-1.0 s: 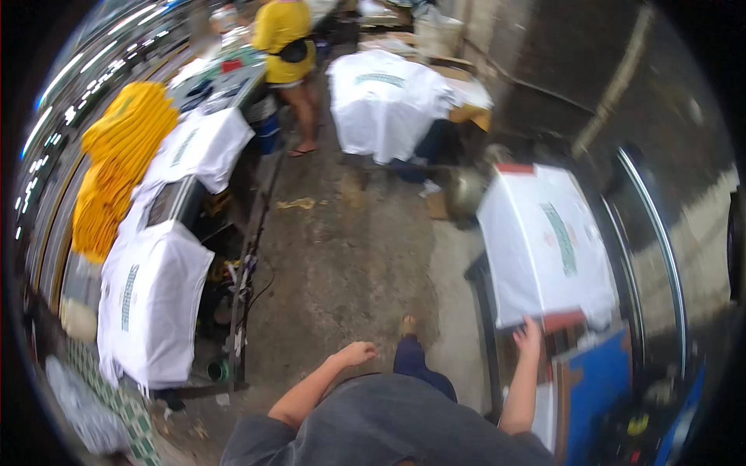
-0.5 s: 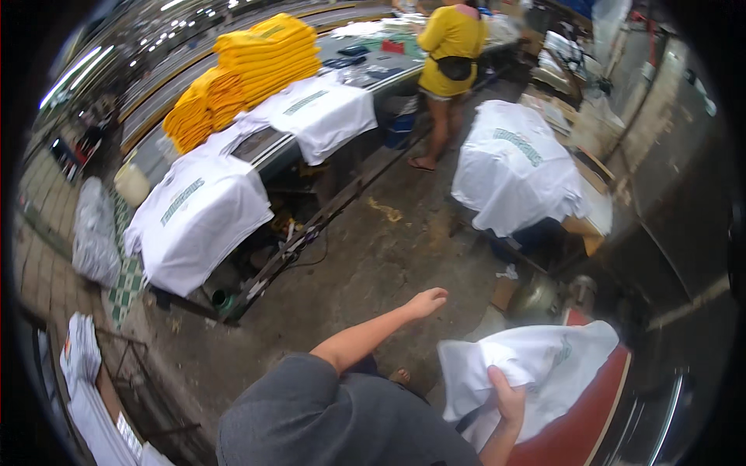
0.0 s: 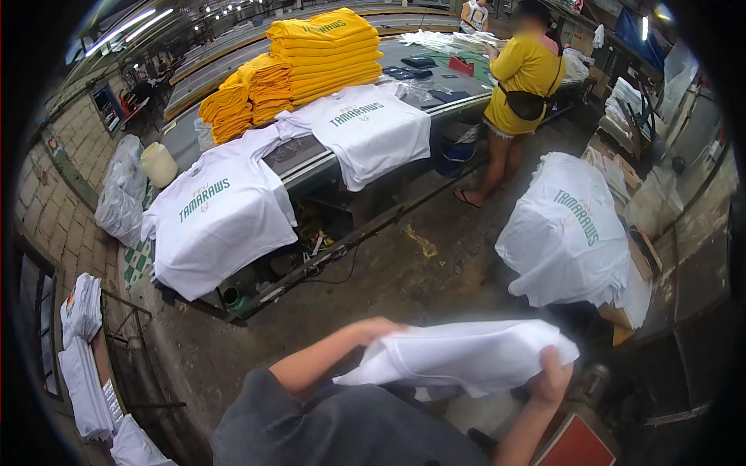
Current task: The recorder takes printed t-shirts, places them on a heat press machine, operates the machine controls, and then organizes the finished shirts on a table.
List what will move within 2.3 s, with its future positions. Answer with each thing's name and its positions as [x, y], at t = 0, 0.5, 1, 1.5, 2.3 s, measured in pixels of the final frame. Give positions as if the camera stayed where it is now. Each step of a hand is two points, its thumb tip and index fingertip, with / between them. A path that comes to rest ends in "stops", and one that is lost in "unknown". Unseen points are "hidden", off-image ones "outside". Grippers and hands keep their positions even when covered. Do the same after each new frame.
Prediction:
white printed t-shirt: [466, 355] [376, 120] [350, 84] [351, 53] [366, 113]
left hand: [401, 325]/[404, 332] [248, 95]/[261, 93] [257, 70]/[263, 71] [284, 73]/[285, 76] [333, 166]/[333, 174]
right hand: [549, 350]/[545, 329] [537, 101]/[531, 99] [419, 27]/[415, 29] [414, 34]/[408, 36] [433, 121]/[432, 126]

